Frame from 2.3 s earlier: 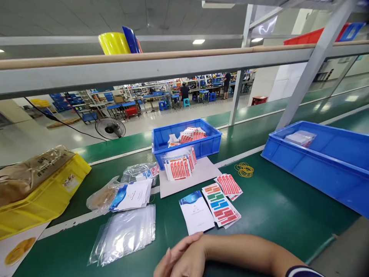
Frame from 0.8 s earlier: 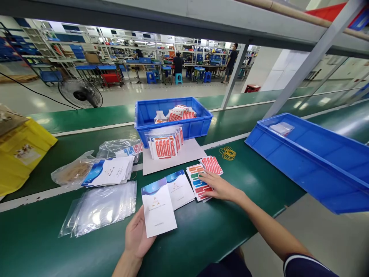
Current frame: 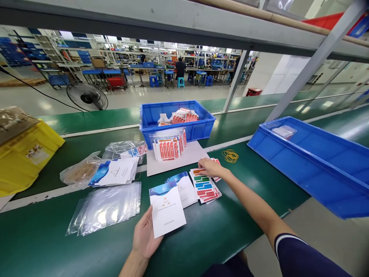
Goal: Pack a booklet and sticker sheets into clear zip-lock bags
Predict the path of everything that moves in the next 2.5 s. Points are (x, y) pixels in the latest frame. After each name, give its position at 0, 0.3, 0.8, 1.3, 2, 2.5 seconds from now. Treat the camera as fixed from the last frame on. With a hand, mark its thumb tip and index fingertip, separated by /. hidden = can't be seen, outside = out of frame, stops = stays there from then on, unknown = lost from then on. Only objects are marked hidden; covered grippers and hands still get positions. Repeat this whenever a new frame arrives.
white and blue booklet: (167, 208) (168, 208) (166, 207) (164, 212) (152, 209) (152, 210)
multicolour sticker sheet: (203, 185) (202, 185) (203, 185) (182, 213) (163, 205) (164, 203)
right hand: (200, 172)/(201, 169) (200, 169)/(200, 169) (201, 173)/(201, 171) (182, 190)/(187, 192) (175, 235)/(163, 207) (172, 232)/(162, 204)

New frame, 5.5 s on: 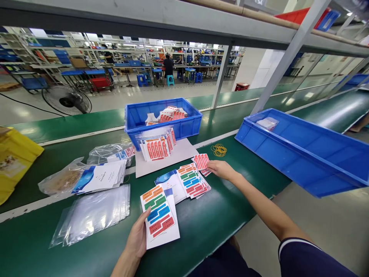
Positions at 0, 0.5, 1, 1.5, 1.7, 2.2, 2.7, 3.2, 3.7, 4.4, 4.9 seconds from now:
white and blue booklet: (164, 220) (151, 238) (143, 237) (149, 234) (141, 235) (143, 229) (146, 223) (153, 217) (151, 218) (145, 216) (149, 214)
multicolour sticker sheet: (158, 212) (156, 214) (146, 227) (149, 234) (141, 242) (150, 220) (149, 233) (153, 221) (152, 222) (151, 224) hidden
red sticker sheet: (202, 162) (168, 226) (140, 244) (150, 236) (128, 272) outside (142, 245) (149, 223) (146, 226) (144, 230) (148, 233)
clear zip-lock bag: (95, 214) (95, 214) (95, 214) (95, 214) (95, 214) (95, 214) (95, 214) (95, 214) (98, 211) (113, 208) (141, 206)
left hand: (155, 210)/(156, 204) (161, 218)/(163, 213) (142, 245)/(145, 242) (145, 243)/(145, 248) (119, 221)/(118, 222) outside/(134, 251) (135, 241)/(136, 246) (122, 214)/(119, 216) (115, 219)/(112, 222) (132, 214)/(134, 215) (149, 225)/(143, 235)
right hand: (208, 168)/(207, 169) (171, 268)/outside (168, 234)/(163, 205) (146, 250)/(145, 218) (150, 237)/(150, 239) (156, 220)/(154, 217) (154, 228)/(149, 228) (159, 224)/(153, 221) (156, 224)/(151, 225) (152, 222)/(146, 225) (153, 221)/(149, 227)

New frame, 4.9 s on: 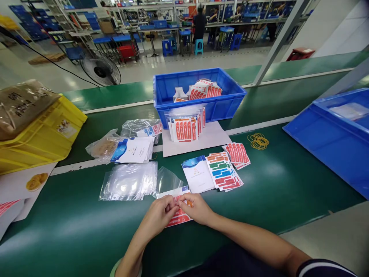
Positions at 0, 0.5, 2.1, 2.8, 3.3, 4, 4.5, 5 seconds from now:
white and blue booklet: (176, 195) (178, 194) hidden (208, 228) (197, 223) hidden hidden hidden
multicolour sticker sheet: hidden hidden hidden (219, 234) (211, 230) hidden hidden hidden
red sticker sheet: (178, 215) (178, 215) (190, 224) (206, 239) (195, 233) (178, 228) (184, 223) (196, 225)
clear zip-lock bag: (170, 187) (171, 187) hidden (161, 246) (160, 227) (178, 231) (186, 218) (194, 221)
right hand: (180, 203)/(176, 207) (182, 203)/(177, 206) (205, 225)/(195, 215) (213, 229)/(205, 222) (205, 220)/(198, 212) (196, 222)/(192, 212) (201, 192)/(196, 196) (198, 200)/(199, 204)

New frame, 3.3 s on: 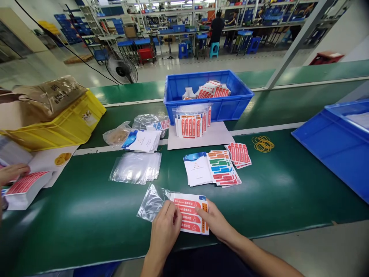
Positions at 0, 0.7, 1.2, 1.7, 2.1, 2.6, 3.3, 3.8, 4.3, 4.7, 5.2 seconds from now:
red sticker sheet: (187, 215) (172, 208) (177, 206) (189, 212) (189, 218) (188, 221) (190, 214) (190, 219) (190, 222) (188, 207) (191, 128)
clear zip-lock bag: (157, 206) (171, 210) (179, 202) (187, 209) (188, 215) (187, 218) (189, 210) (188, 216) (188, 219) (185, 203) (190, 125)
left hand: (177, 210)/(178, 216) (184, 210)/(183, 220) (177, 183)/(176, 187) (180, 188)/(178, 196) (184, 193)/(184, 196) (183, 191)/(182, 196) (177, 189)/(175, 194) (180, 192)/(180, 197) (184, 194)/(184, 199) (170, 182)/(172, 182) (165, 175)/(169, 176)
right hand: (198, 205)/(193, 200) (189, 205)/(186, 197) (196, 179)/(192, 184) (193, 188)/(194, 192) (191, 193)/(190, 195) (191, 192)/(191, 195) (194, 187)/(193, 188) (190, 191)/(189, 192) (188, 195)/(186, 195) (188, 194)/(184, 191) (189, 174)/(187, 147)

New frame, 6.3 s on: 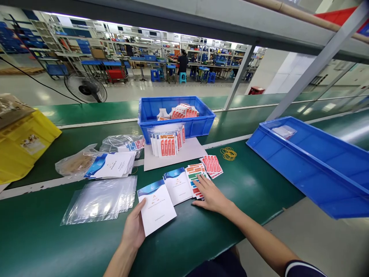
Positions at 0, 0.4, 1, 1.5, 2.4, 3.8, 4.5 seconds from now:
white and blue booklet: (156, 206) (162, 208) (171, 203) (170, 211) (174, 205) (159, 207) (159, 208)
multicolour sticker sheet: (197, 181) (198, 177) (159, 215) (159, 214) (162, 203) (151, 221) hidden
red sticker sheet: (212, 165) (212, 165) (212, 165) (210, 164) (166, 210) (154, 224) (162, 224)
clear zip-lock bag: (101, 200) (101, 200) (101, 200) (101, 200) (101, 200) (101, 200) (151, 200)
left hand: (149, 201)/(154, 197) (152, 201)/(159, 196) (157, 203)/(159, 201) (159, 204)/(160, 202) (163, 206)/(166, 203) (122, 208)/(121, 215) (158, 217)/(163, 219)
right hand: (195, 203)/(194, 182) (198, 185)/(192, 178) (207, 183)/(203, 165) (218, 173)/(212, 165) (180, 233)/(166, 229) (163, 219)/(163, 196) (164, 214)/(161, 221)

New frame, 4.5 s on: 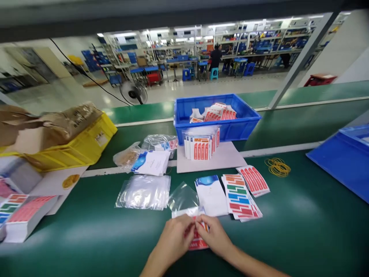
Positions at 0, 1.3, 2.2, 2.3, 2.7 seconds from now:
white and blue booklet: (190, 212) (194, 215) (208, 197) (193, 208) (195, 199)
multicolour sticker sheet: hidden (189, 221) (203, 202) (193, 209) (191, 207)
red sticker sheet: (195, 235) (192, 227) (204, 207) (194, 211) (194, 211)
clear zip-lock bag: (183, 202) (93, 215) (158, 213) (156, 215) (155, 223)
left hand: (192, 227)/(197, 230) (105, 218)/(104, 220) (172, 209)/(171, 217) (171, 209)/(171, 216) (176, 212)/(174, 220)
right hand: (197, 225)/(195, 231) (201, 227)/(205, 201) (216, 212)/(219, 196) (207, 217)/(205, 201) (200, 213)/(197, 205)

